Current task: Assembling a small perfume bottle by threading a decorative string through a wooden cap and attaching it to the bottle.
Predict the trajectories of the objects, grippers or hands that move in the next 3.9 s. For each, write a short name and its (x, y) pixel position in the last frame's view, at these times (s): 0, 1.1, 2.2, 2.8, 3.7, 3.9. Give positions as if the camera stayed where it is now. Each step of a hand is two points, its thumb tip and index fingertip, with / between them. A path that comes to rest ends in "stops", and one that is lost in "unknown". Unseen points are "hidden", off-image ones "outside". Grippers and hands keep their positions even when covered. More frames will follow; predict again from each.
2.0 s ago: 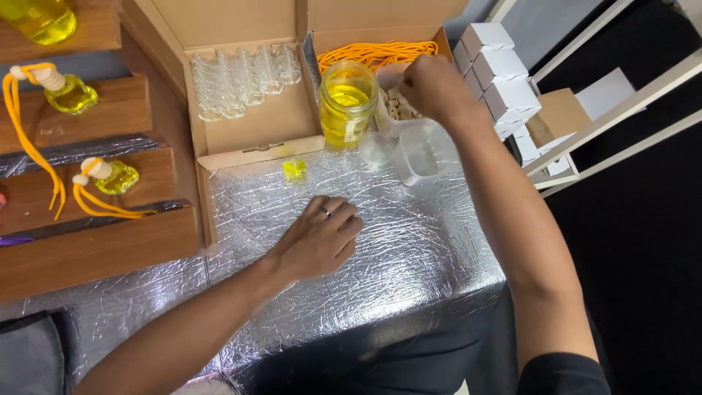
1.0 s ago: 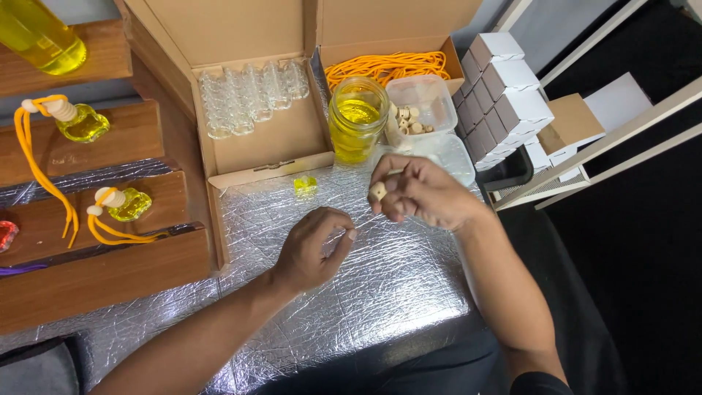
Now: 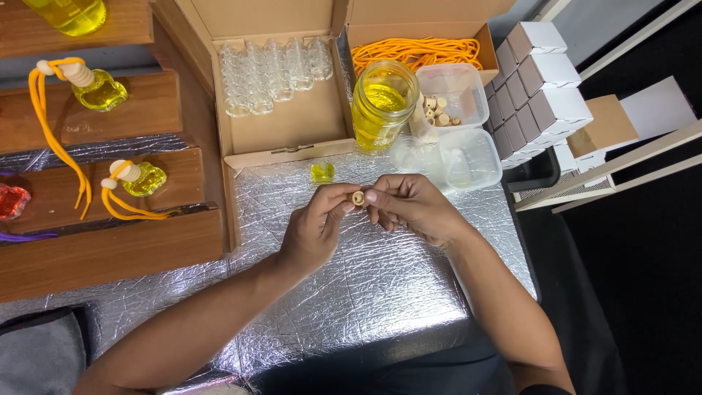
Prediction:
orange string: hidden hidden hidden (437, 33) (381, 205) (396, 202)
left hand: (346, 202)/(355, 188) (346, 203)/(348, 182) (357, 212)/(368, 202) (358, 215)/(369, 201) (350, 206)/(369, 197) (337, 191)/(355, 178)
right hand: (366, 196)/(366, 206) (362, 208)/(358, 188) (411, 63)/(393, 65) (458, 31)/(463, 13) (392, 260)/(400, 260) (389, 247)/(401, 239)

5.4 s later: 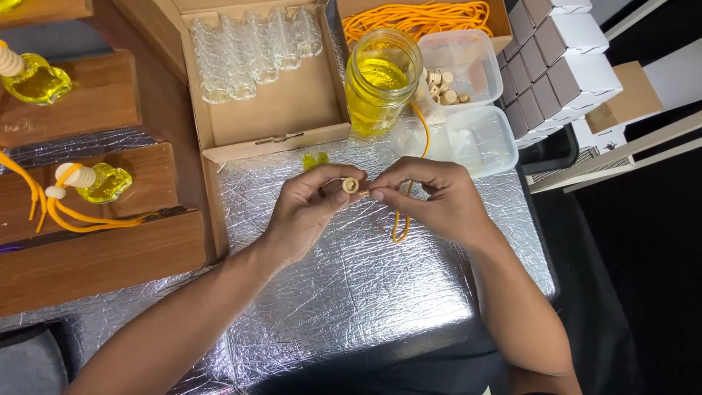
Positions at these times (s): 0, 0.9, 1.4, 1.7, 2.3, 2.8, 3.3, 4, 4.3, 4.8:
ribbed wooden cap: (350, 185) (352, 191) (349, 183) (332, 175) (334, 174) (318, 170) (330, 177) (346, 187) (347, 190) (329, 208)
orange string: (411, 187) (411, 187) (398, 218) (399, 213) (430, 165) (429, 168) (420, 200) (405, 237) (409, 249) (426, 188)
small wooden bead: hidden hidden hidden (361, 177) (372, 176) (345, 177) (314, 177) stops
left hand: (350, 191)/(364, 171) (349, 196)/(355, 179) (344, 191)/(349, 172) (333, 184)/(336, 164) (335, 184)/(337, 167) (315, 180)/(327, 163) (264, 160)/(273, 147) (339, 191)/(347, 164) (341, 195)/(353, 168) (323, 213)/(337, 192)
right hand: (372, 195)/(370, 188) (369, 193)/(364, 187) (358, 185)/(354, 184) (360, 179)/(356, 177) (374, 179)/(376, 175) (362, 182)/(362, 180) (331, 206)/(334, 212) (370, 168)/(372, 170) (371, 187)/(375, 188) (355, 193)/(359, 196)

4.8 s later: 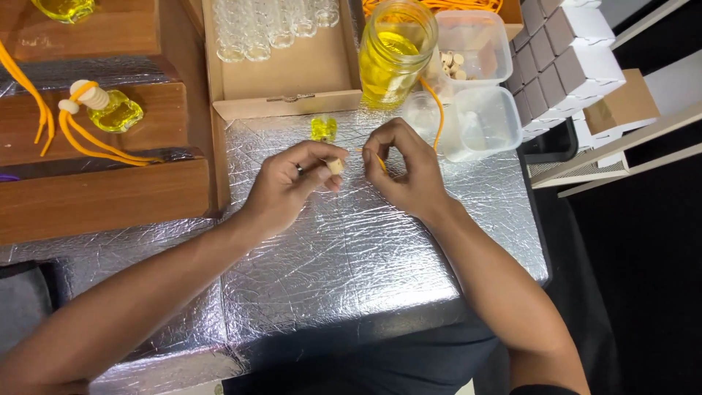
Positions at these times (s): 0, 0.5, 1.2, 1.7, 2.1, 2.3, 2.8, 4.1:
orange string: (435, 148) (424, 149) (425, 155) (423, 161) (386, 201) stops
left hand: (329, 171)/(344, 152) (324, 169)/(345, 154) (332, 173)/(331, 151) (339, 185)/(338, 166) (331, 178)/(332, 157) (332, 179)/(332, 157) (337, 186)/(337, 170) (336, 185)/(336, 170)
right hand: (364, 151)/(368, 153) (348, 165)/(349, 164) (346, 165)/(350, 164) (344, 167)/(333, 160) (346, 165)/(338, 152) (345, 169)/(338, 157) (339, 172)/(328, 163) (341, 170)/(331, 168)

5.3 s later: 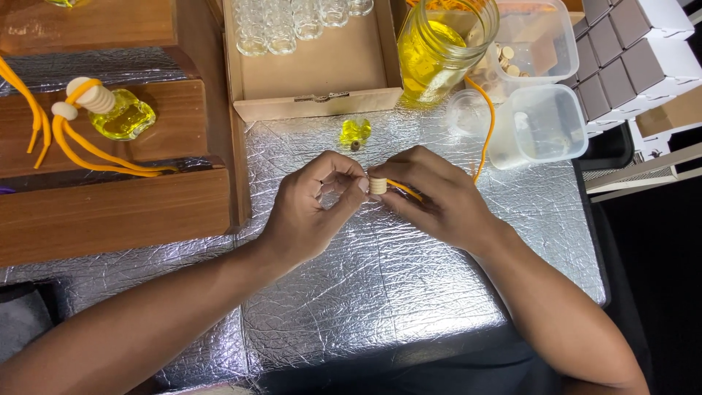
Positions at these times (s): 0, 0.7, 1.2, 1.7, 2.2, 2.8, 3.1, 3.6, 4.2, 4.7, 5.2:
ribbed wooden cap: (377, 187) (378, 180) (385, 171) (392, 164) (400, 158) (398, 163) (390, 173) (396, 164) (401, 157) (386, 175) (390, 166)
orange string: (415, 195) (418, 191) (423, 186) (426, 182) (422, 167) (427, 179) (424, 189) (425, 176) (426, 162) (409, 175) (415, 169)
left hand: (365, 184)/(367, 180) (360, 175)/(367, 165) (363, 172)/(373, 160) (362, 180)/(378, 156) (365, 201)/(383, 155) (366, 195)/(384, 163) (370, 187)/(378, 169) (363, 195)/(379, 161) (356, 216)/(382, 157) (367, 184)/(376, 172) (362, 189)/(378, 161)
right hand: (375, 193)/(369, 171) (378, 183)/(371, 166) (382, 176)/(377, 158) (390, 167)/(386, 149) (399, 161)/(394, 142) (398, 165)/(391, 147) (391, 177)/(382, 159) (395, 168)/(391, 150) (400, 161)/(396, 144) (384, 180)/(380, 163) (388, 172)/(386, 155)

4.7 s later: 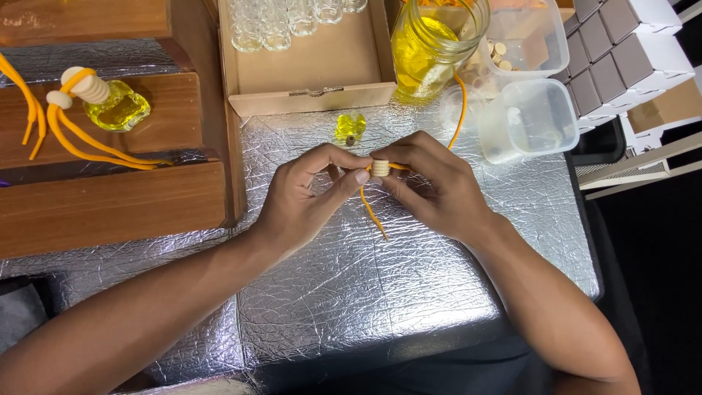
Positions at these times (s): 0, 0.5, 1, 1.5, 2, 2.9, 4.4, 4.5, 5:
ribbed wooden cap: (381, 168) (385, 160) (390, 157) (391, 152) (381, 163) (386, 158) (388, 184) (402, 168) (410, 140)
orange string: (404, 168) (409, 162) (407, 158) (407, 153) (394, 162) (374, 159) (377, 193) (388, 177) (397, 144)
left hand: (362, 177)/(371, 165) (357, 183)/(373, 155) (350, 192)/(375, 150) (347, 199)/(374, 150) (362, 176)/(369, 159) (357, 186)/(371, 154) (376, 211)/(360, 198) (376, 215)/(360, 203) (371, 320)/(349, 300)
right hand: (379, 174)/(374, 157) (382, 166)/(380, 148) (383, 162)/(381, 144) (387, 157)/(385, 140) (380, 168)/(372, 149) (383, 163)/(383, 146) (384, 197)/(374, 175) (400, 179)/(394, 155) (408, 149)/(408, 128)

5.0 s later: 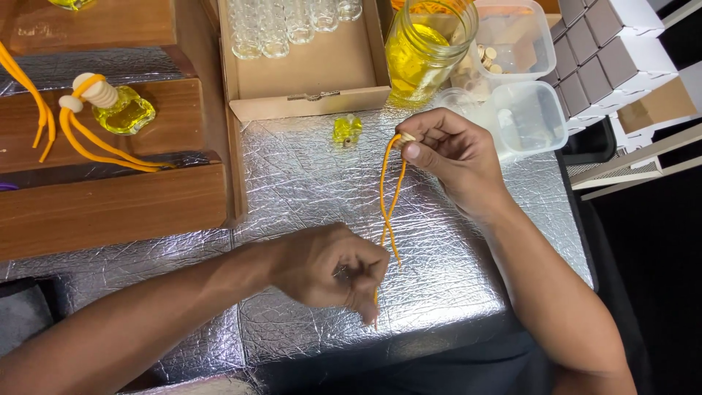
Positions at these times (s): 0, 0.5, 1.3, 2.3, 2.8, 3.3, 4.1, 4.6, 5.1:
ribbed wooden cap: (405, 139) (377, 170) (388, 158) (374, 178) (387, 160) (395, 147) (378, 169) (373, 171) (377, 167)
orange string: (392, 143) (364, 173) (377, 158) (367, 184) (379, 169) (389, 155) (369, 172) stops
left hand: (369, 313)/(347, 294) (344, 165)/(342, 173) (377, 204)/(380, 204) (369, 188)/(372, 186) (385, 213)/(394, 220) (394, 273)/(376, 281) (347, 163)/(346, 177) (360, 175)/(367, 167) (360, 177)/(371, 163)
right hand: (403, 148)/(402, 127) (376, 182)/(375, 158) (391, 161)/(391, 142) (373, 186)/(372, 170) (391, 162)/(393, 149) (397, 147)/(400, 133) (382, 170)/(380, 154) stops

